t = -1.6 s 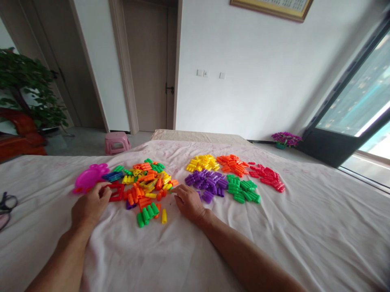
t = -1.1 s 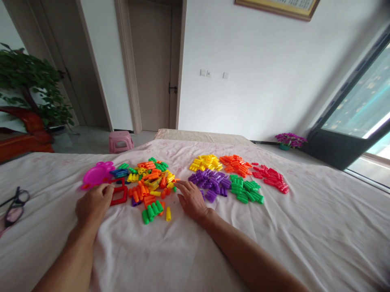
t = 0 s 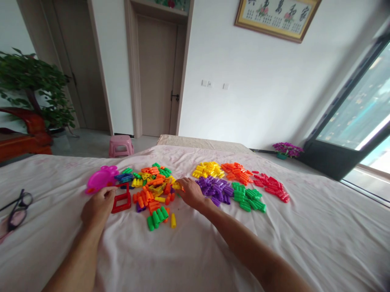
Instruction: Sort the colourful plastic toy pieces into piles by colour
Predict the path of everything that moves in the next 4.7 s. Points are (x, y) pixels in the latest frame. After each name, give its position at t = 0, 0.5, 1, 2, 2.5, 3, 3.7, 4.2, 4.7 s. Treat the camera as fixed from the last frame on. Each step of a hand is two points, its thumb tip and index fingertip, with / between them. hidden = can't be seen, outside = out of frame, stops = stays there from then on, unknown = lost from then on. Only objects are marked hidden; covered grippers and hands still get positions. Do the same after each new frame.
yellow tube block: (176, 186) (211, 164) hidden hidden hidden hidden hidden hidden hidden
orange tube block: (184, 189) (184, 189) (184, 189) (192, 185) (219, 171) hidden hidden hidden hidden
orange tube block: (169, 198) (169, 198) (169, 198) (169, 198) (169, 198) (169, 198) (170, 200) (221, 170) (239, 171)
right hand: (178, 190)/(177, 184) (211, 167)/(212, 161) (188, 184)/(182, 182) (189, 189)/(187, 182) (215, 172)/(217, 167) (223, 171)/(221, 165) (172, 203)/(169, 200) (218, 170)/(218, 168) (238, 174)/(238, 169)

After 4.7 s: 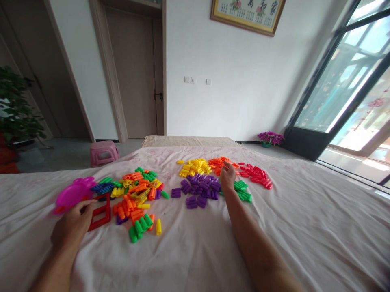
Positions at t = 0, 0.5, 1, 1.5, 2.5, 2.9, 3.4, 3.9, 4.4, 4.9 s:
orange tube block: (152, 193) (152, 193) (155, 194) (163, 187) hidden hidden hidden hidden hidden hidden
right hand: (223, 168)/(223, 163) (162, 201)/(152, 189) (162, 202)/(154, 196) (166, 192)/(161, 191) (191, 174)/(189, 168) (164, 200)/(159, 191) (160, 206)/(153, 199) (157, 207)/(154, 204) (157, 206)/(155, 204) (159, 205)/(158, 201)

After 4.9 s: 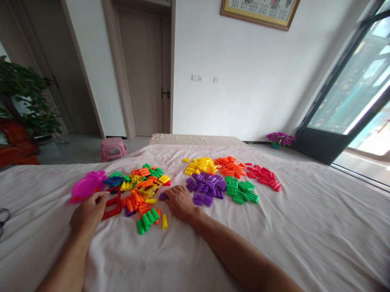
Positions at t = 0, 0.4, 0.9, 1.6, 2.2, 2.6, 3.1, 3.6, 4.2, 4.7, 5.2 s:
purple tube block: (163, 196) (164, 198) (164, 198) (164, 199) (174, 182) (181, 177) (181, 178) (176, 184) (179, 179) (204, 162) hidden
right hand: (165, 200)/(164, 196) (165, 203)/(162, 197) (167, 203)/(163, 198) (166, 203)/(163, 199) (176, 186)/(175, 183) (181, 180)/(182, 177) (180, 181)/(181, 178) (178, 189)/(177, 185) (179, 182)/(180, 180) (204, 165)/(203, 163) (210, 172)/(210, 171)

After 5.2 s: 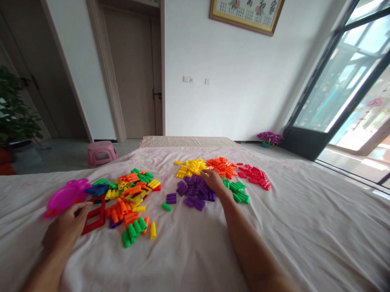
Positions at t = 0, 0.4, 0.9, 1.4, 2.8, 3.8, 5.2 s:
yellow single peg: (153, 230) (153, 230) (153, 230) (153, 230) (178, 177) hidden hidden
right hand: (201, 174)/(201, 173) (203, 178)/(202, 176) (198, 178)/(197, 177) (193, 179)/(192, 178) (182, 181)/(177, 176) (158, 191)/(151, 179) (159, 189)/(157, 176)

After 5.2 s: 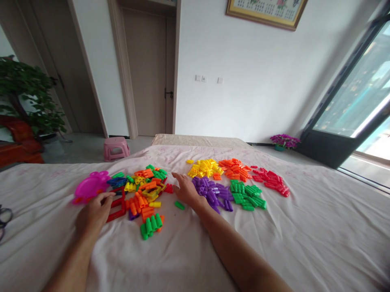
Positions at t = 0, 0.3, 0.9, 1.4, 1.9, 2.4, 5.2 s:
red tube block: (169, 188) (169, 187) (170, 189) (173, 191) (174, 189) (179, 176) hidden
left hand: (111, 195)/(113, 196) (111, 196)/(112, 196) (111, 195)/(113, 196) (112, 196)/(113, 196) (111, 196)/(112, 196) (111, 196)/(112, 196) (119, 194)/(118, 189)
right hand: (174, 187)/(172, 174) (169, 193)/(169, 177) (171, 194)/(169, 186) (174, 196)/(171, 185) (173, 194)/(170, 181) (177, 181)/(177, 168) (221, 185)/(215, 180)

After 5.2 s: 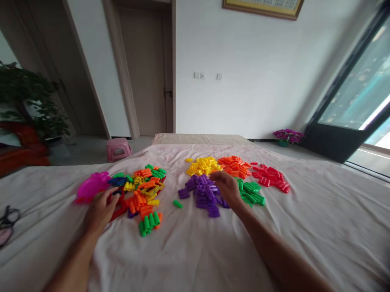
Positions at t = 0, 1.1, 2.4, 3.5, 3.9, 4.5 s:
red square frame piece: (119, 208) (129, 205) stops
left hand: (118, 194)/(118, 188) (160, 211)/(164, 203) (125, 196)/(127, 194) stops
right hand: (218, 182)/(212, 177) (185, 212)/(178, 211) (187, 214)/(178, 216) stops

